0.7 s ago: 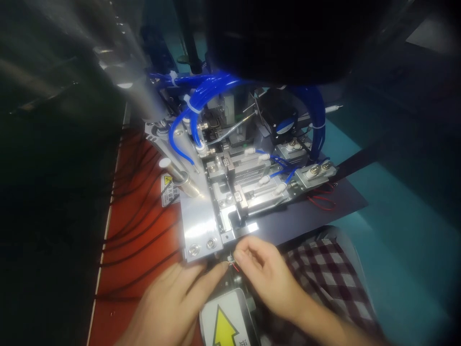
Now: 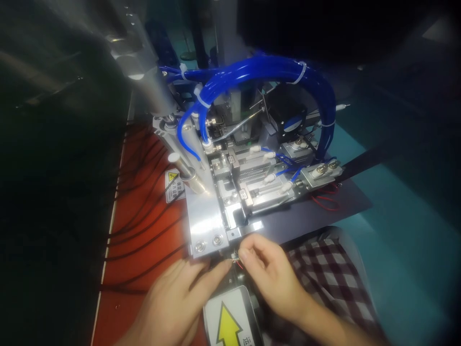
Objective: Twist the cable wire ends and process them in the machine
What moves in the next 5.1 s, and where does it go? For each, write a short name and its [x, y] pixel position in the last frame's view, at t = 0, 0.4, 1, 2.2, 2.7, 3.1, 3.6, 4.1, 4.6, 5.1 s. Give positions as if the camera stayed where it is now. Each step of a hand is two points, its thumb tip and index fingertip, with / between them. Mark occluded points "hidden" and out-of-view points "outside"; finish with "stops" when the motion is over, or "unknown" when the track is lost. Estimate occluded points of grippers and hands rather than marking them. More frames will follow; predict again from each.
right hand: [241, 251]/[248, 267] [240, 249]/[247, 265] [241, 249]/[246, 263] [239, 260]/[244, 265] [239, 257]/[244, 265] [242, 266]/[245, 274] [243, 260]/[245, 269] [241, 256]/[244, 266] [242, 263]/[244, 268] [243, 258]/[243, 267]

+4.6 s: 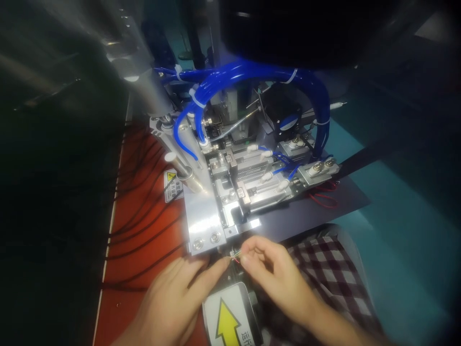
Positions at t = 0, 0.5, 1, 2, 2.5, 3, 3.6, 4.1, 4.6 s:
right hand: [240, 260]/[242, 266] [241, 255]/[241, 264] [240, 254]/[243, 262] [242, 257]/[244, 262] [241, 258]/[244, 261] [238, 257]/[243, 259] [238, 259]/[241, 260] [237, 253]/[241, 262] [240, 251]/[242, 260]

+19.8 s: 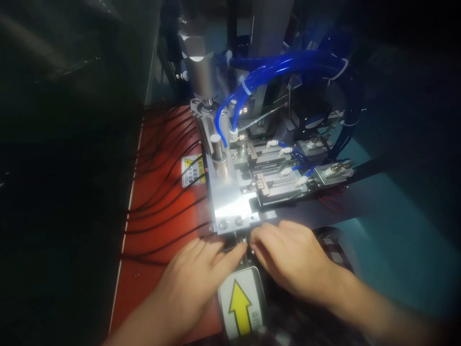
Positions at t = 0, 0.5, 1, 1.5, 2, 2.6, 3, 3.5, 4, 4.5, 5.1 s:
right hand: [255, 239]/[258, 252] [261, 242]/[255, 241] [256, 240]/[257, 251] [258, 243]/[254, 243] [260, 247]/[255, 246] [256, 238]/[254, 247] [252, 238]/[255, 245] [249, 235]/[255, 248] [249, 234]/[256, 248] [255, 235]/[254, 241] [252, 237]/[254, 245]

